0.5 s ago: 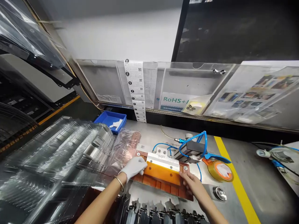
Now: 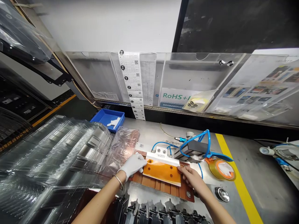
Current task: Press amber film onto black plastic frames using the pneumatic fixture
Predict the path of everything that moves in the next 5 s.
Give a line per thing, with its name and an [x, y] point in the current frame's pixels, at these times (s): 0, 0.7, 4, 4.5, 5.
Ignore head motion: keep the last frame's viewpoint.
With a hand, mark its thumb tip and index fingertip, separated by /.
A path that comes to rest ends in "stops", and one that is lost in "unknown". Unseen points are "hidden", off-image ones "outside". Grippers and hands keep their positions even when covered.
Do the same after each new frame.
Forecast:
left hand: [145, 164]/[144, 164] [145, 162]/[144, 163] outside/[100, 214] [107, 196]/[112, 189] [158, 187]/[163, 170]

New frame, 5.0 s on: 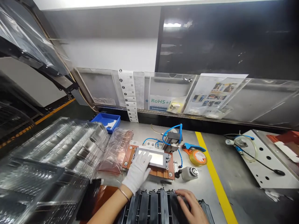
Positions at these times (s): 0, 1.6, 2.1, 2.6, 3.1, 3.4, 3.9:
black plastic frame: [152, 158] [144, 199] [149, 204] [145, 205] [147, 207] [144, 213] [139, 214]
left hand: [147, 168]/[151, 155] [119, 187]/[119, 178] [131, 205]/[133, 194] outside [117, 205]/[122, 205] [128, 208]/[130, 212] [150, 220]/[156, 221]
right hand: [180, 193]/[175, 187] [172, 213]/[166, 195] [173, 223]/[168, 201] [164, 218]/[161, 202] [168, 222]/[163, 205] [165, 221]/[159, 206] [162, 223]/[157, 207]

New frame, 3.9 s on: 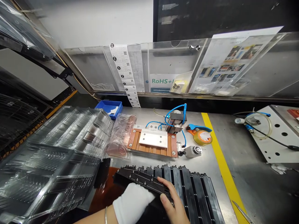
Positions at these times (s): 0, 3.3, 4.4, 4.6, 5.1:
black plastic frame: [144, 185] [6, 197] stops
stack of amber film sheets: [107, 192] [95, 203] [106, 201] [119, 192] [129, 186]
left hand: [153, 189]/[159, 190] outside/[77, 219] [73, 208]/[77, 191] [89, 206]/[102, 193] [117, 200]/[125, 193]
right hand: [163, 193]/[159, 179] [137, 185]/[134, 179] [111, 181]/[113, 179] [125, 171]/[128, 168] [110, 202]/[103, 195]

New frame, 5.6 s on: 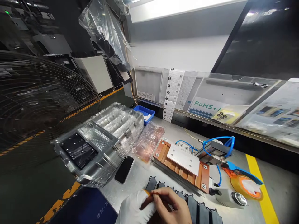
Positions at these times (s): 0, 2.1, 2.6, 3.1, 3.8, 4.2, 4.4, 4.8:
stack of amber film sheets: [149, 200] hidden hidden [149, 197] [137, 176] stops
amber film sheet: hidden hidden hidden [202, 189] [189, 208] [188, 204] [185, 183] [185, 166]

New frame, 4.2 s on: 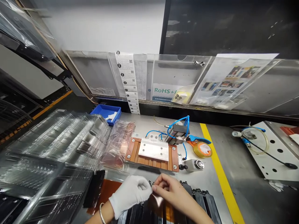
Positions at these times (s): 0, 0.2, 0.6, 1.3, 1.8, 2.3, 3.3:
amber film sheet: [161, 204] [156, 182] [155, 161] [154, 152] stops
left hand: [150, 192]/[148, 197] [144, 170]/[142, 175] [141, 154]/[138, 160] [140, 146]/[137, 147] [141, 145]/[135, 147] [140, 145]/[135, 148] [125, 146]/[126, 151]
right hand: [153, 187]/[156, 188] [167, 174]/[170, 182] [172, 158]/[173, 166] [167, 149]/[172, 156] [166, 149]/[172, 155] [176, 155]/[180, 159] [183, 171]/[180, 166]

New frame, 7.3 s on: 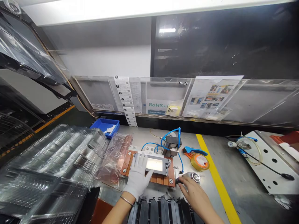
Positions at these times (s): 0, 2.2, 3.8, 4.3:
black plastic frame: [151, 164] outside outside outside
left hand: [150, 170]/[147, 156] [128, 216]/[135, 211] [144, 222]/outside [117, 193]/[105, 194]
right hand: [180, 183]/[178, 178] outside unknown

